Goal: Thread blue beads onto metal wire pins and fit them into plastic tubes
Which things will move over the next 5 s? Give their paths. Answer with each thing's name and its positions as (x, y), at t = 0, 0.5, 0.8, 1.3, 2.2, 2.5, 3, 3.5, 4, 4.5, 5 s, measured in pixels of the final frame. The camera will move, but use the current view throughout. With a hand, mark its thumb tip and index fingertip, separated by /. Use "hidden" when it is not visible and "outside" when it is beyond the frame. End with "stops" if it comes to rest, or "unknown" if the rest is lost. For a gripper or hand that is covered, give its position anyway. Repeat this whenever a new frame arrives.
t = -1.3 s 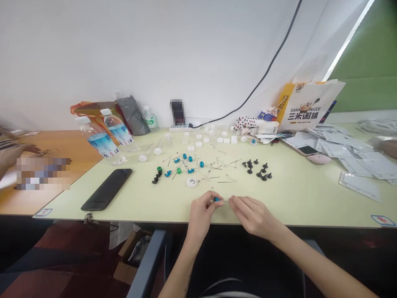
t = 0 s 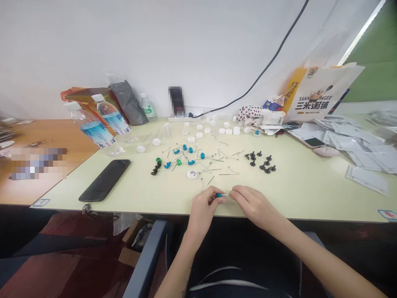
bent metal wire pin: (210, 181) (210, 181) (210, 181) (210, 181) (210, 181) (214, 187) (208, 185) (213, 194) hidden hidden hidden
straight silver pin: (226, 195) (226, 194) (227, 195) (234, 184) (233, 185) (233, 185) stops
left hand: (223, 198)/(224, 197) (223, 199)/(223, 196) (223, 199)/(224, 196) (226, 200)/(221, 192) (196, 189)/(203, 185) (201, 188)/(207, 185) (192, 194)/(202, 191) (190, 198)/(204, 192) (210, 191)/(215, 193) (209, 189)/(215, 192) (212, 190)/(217, 195)
right hand: (240, 199)/(232, 197) (240, 198)/(232, 197) (240, 198)/(231, 197) (243, 187)/(239, 189) (240, 187)/(239, 191) stops

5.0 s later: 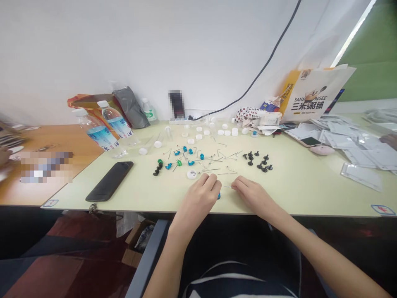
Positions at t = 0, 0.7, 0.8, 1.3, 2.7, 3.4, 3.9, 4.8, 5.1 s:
blue bead: (218, 196) (218, 196) (218, 196) (220, 199) hidden (218, 196) (218, 193) (221, 188) (220, 188)
bent metal wire pin: hidden hidden hidden hidden hidden (214, 184) (215, 183) (218, 175) (219, 175)
straight silver pin: (229, 186) (229, 195) (227, 196) (224, 197) (223, 195) (228, 186) stops
left hand: (210, 188)/(215, 193) (211, 190)/(218, 195) (211, 190)/(218, 195) (209, 191)/(216, 194) (211, 191)/(217, 197) (215, 203)/(212, 206) (218, 196)/(218, 191) (222, 192)/(224, 186) (222, 192)/(224, 185)
right hand: (237, 188)/(235, 192) (237, 201)/(234, 201) (236, 202)/(232, 201) (230, 202)/(229, 201) (232, 201)/(232, 202) (237, 192)/(233, 191) (235, 191)/(230, 190) (236, 195)/(230, 193) (236, 196)/(230, 192)

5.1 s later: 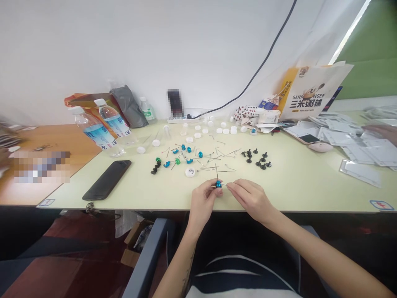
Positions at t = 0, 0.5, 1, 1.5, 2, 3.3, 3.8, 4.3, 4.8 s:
bent metal wire pin: (217, 172) (218, 174) (220, 176) (222, 184) stops

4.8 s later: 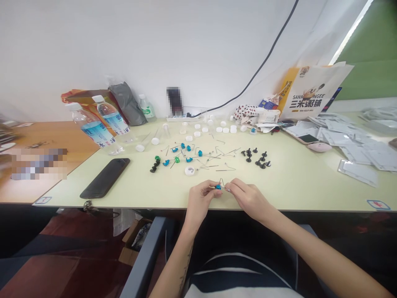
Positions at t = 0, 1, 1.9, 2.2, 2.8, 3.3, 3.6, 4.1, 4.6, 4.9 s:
bent metal wire pin: (221, 180) (215, 173) (213, 174) (215, 174) stops

